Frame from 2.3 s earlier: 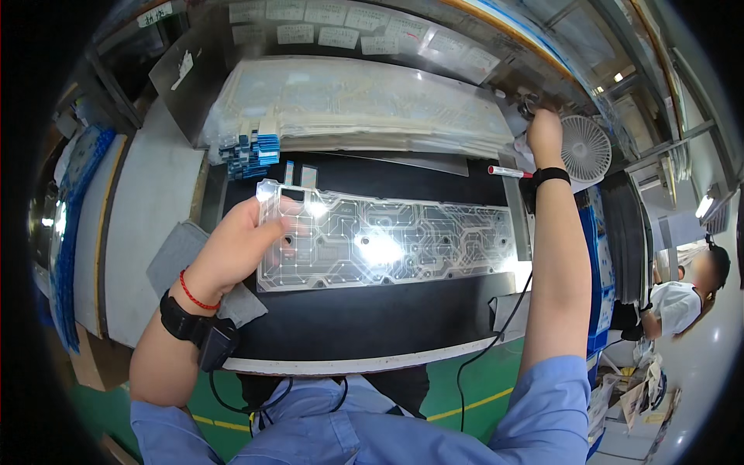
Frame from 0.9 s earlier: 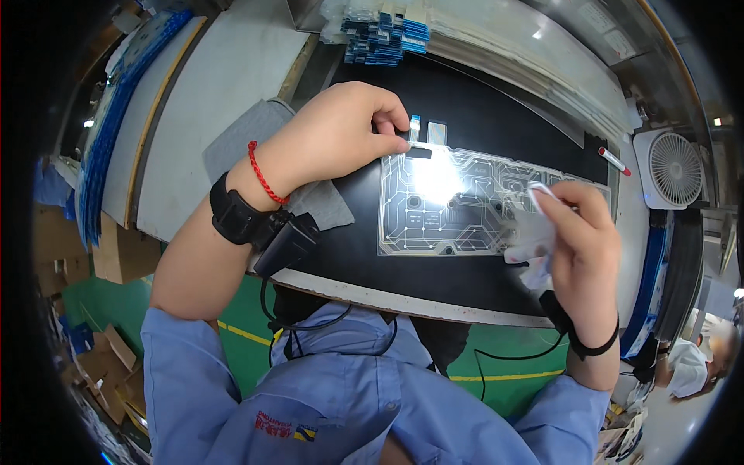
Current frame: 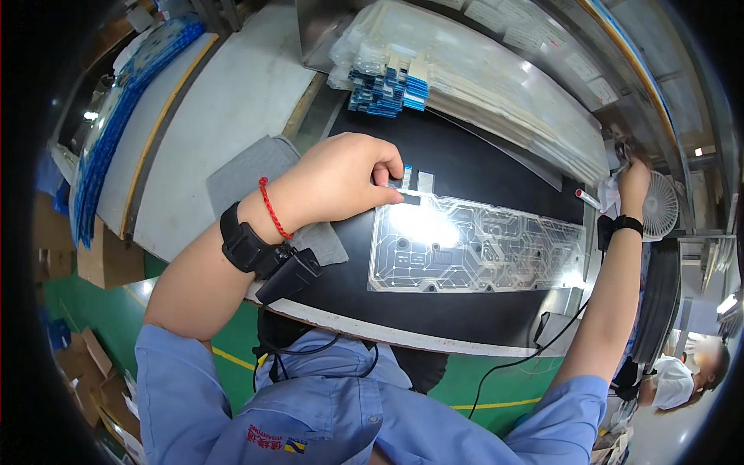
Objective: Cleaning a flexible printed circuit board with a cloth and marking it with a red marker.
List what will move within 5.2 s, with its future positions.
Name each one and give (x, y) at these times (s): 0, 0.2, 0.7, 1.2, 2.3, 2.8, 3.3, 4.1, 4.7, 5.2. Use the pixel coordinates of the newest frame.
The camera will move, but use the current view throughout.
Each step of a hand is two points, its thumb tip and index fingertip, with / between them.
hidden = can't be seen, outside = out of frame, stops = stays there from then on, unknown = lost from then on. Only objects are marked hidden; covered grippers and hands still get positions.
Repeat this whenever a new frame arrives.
white cleaning cloth: (609, 189) (609, 191) (610, 190) (611, 188) (464, 275) (462, 288) (465, 288) (450, 303) stops
left hand: (393, 198)/(391, 179) (391, 198)/(389, 178) (392, 197)/(390, 178) (391, 198)/(389, 179) (391, 217)/(388, 190) (392, 218)/(389, 190) (392, 216)/(390, 189) (391, 228)/(391, 193) (389, 235)/(394, 200) (389, 232)/(407, 198)
right hand: (630, 164)/(627, 151) (628, 162)/(625, 148) (629, 163)/(626, 148) (627, 163)/(624, 147) (400, 294)/(393, 266) (402, 311)/(401, 283) (401, 296)/(401, 275) (383, 317)/(377, 281) (386, 317)/(379, 282) (389, 323)/(382, 288)

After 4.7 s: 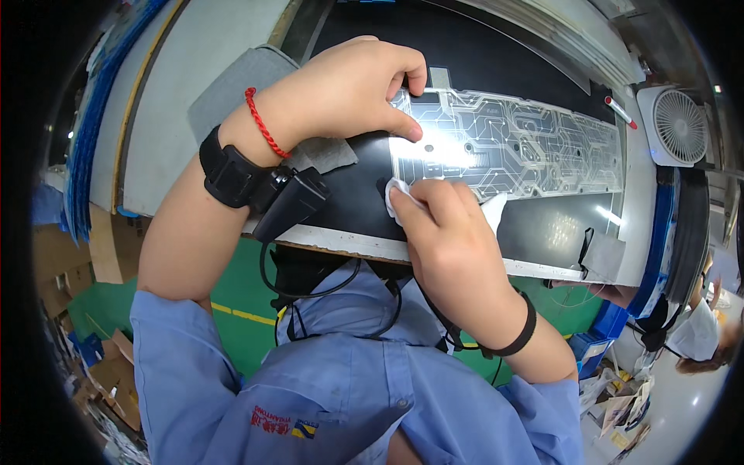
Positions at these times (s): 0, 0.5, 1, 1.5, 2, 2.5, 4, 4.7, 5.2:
white cleaning cloth: (491, 209) (495, 213) (518, 226) (499, 224) (497, 225) (522, 227) (523, 222) (537, 216) (538, 214)
left hand: (407, 138)/(407, 98) (406, 134)/(423, 93) (402, 131)/(441, 98) (403, 133)/(445, 101) (405, 131)/(447, 99) (401, 131)/(441, 100) (396, 145)/(442, 97) (387, 163)/(446, 98) (387, 162)/(446, 97)
right hand: (413, 236)/(400, 192) (417, 243)/(404, 200) (441, 249)/(433, 209) (415, 245)/(407, 210) (411, 244)/(409, 213) (444, 243)/(441, 213) (442, 239)/(447, 233) (457, 241)/(461, 235) (463, 223)/(464, 218)

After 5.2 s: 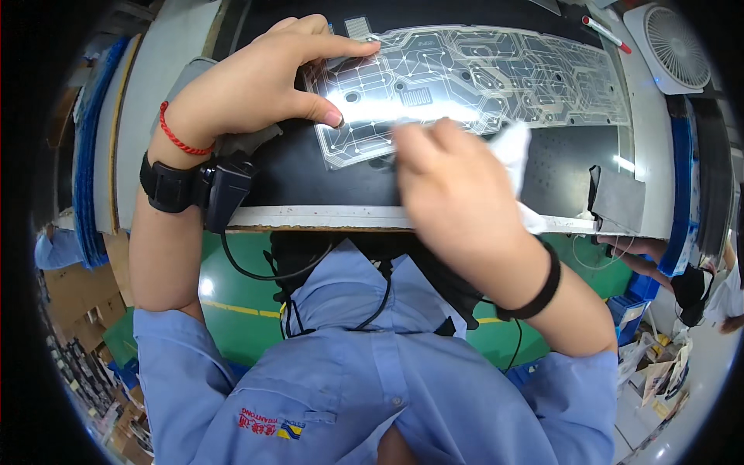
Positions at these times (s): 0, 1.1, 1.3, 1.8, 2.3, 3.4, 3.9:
transparent flexible circuit sheet: (472, 81) (472, 82) (467, 83) (488, 85) (491, 84) (488, 86) (485, 86)
white cleaning cloth: (511, 151) (547, 178) (562, 184) (592, 182) (587, 178) (559, 179) (589, 196)
left hand: (325, 132)/(372, 50) (328, 137)/(368, 48) (321, 141)/(361, 53) (326, 142)/(355, 58) (334, 144)/(352, 57) (328, 147)/(341, 59) (327, 148)/(337, 61)
right hand: (419, 179)/(419, 172) (450, 153)/(455, 142) (481, 160)/(482, 140) (515, 173)/(517, 164) (511, 163)/(505, 131) (490, 160)/(483, 128) (522, 156)/(525, 126)

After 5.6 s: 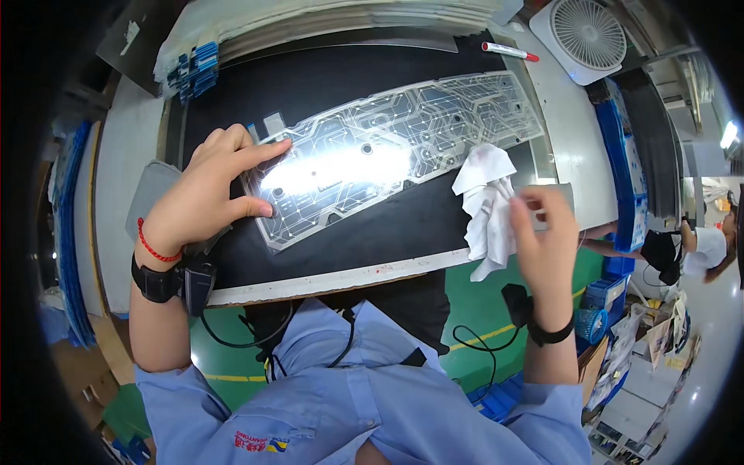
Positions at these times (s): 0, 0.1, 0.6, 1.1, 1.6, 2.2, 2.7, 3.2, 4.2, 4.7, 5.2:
transparent flexible circuit sheet: (401, 138) (403, 137) (402, 139) (400, 141) (388, 145) (376, 145) (374, 147) (377, 147) (391, 142) (379, 131) (360, 137)
white cleaning cloth: (487, 207) (486, 206) (568, 166) (532, 14) (533, 29) (422, 168) (359, 210) (456, 164) (481, 158) (454, 162) (456, 180)
left hand: (271, 218)/(284, 142) (271, 219)/(283, 141) (270, 219)/(282, 146) (269, 224)/(285, 156) (273, 216)/(289, 152) (268, 188)/(290, 148) (273, 190)/(293, 143) (269, 193)/(288, 144) (268, 193)/(242, 151) (249, 126)/(244, 108) (224, 129)/(229, 119)
right hand: (514, 204)/(528, 181) (505, 209)/(513, 202) (605, 124)/(587, 132) (537, 5)/outside (539, 8)/outside (449, 164)/(416, 129) (341, 248)/(330, 214) (438, 197)/(440, 177) (466, 185)/(467, 167) (446, 195)/(446, 156) (419, 223)/(411, 186)

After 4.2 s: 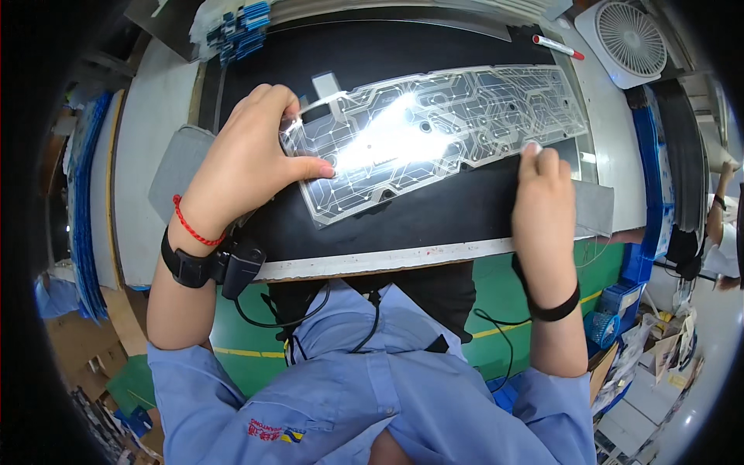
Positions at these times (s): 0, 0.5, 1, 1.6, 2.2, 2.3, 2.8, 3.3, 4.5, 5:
transparent flexible circuit sheet: (448, 123) (438, 110) (413, 115) (418, 118) (423, 123) (425, 122) (413, 127) (363, 129) (368, 128) (372, 126)
white cleaning cloth: (532, 149) (507, 150) (510, 169) (524, 159) (509, 165) (459, 173) (475, 178) (492, 172) (501, 167) (487, 168)
left hand: (312, 165)/(288, 119) (300, 92)/(293, 75) (268, 96)/(272, 86) (261, 117)/(261, 113) (257, 122)/(259, 115) (257, 120)/(259, 114) (242, 123)/(244, 118) (198, 130)/(199, 127) (314, 169)/(339, 118) (313, 167)/(340, 118)
right hand: (515, 175)/(517, 157) (497, 182)/(499, 144) (470, 208)/(465, 169) (472, 187)/(475, 162) (459, 199)/(467, 165) (430, 208)/(433, 168) (449, 224)/(445, 187) (446, 208)/(450, 180) (450, 198)/(451, 179) (434, 210)/(435, 177)

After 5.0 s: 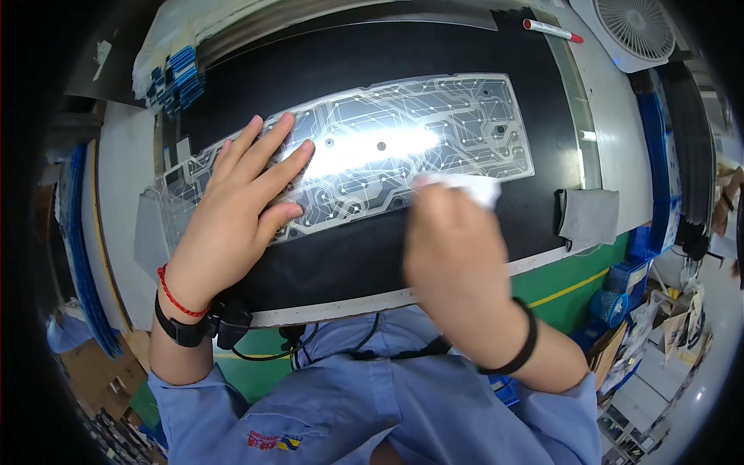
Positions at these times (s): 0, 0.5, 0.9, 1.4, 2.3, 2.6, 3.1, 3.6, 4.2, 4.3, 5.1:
white cleaning cloth: (472, 188) (441, 191) (426, 198) (396, 200) (530, 204) (555, 204) (531, 222) (556, 207) (571, 13) (566, 10) (435, 236)
right hand: (416, 240)/(414, 204) (398, 231)/(391, 199) (387, 243)/(384, 210) (367, 251)/(362, 231) (574, 194)/(555, 181) (606, 178)/(590, 145) (564, 206)/(567, 155) (616, 132)/(611, 163) outside outside (442, 224)/(407, 183)

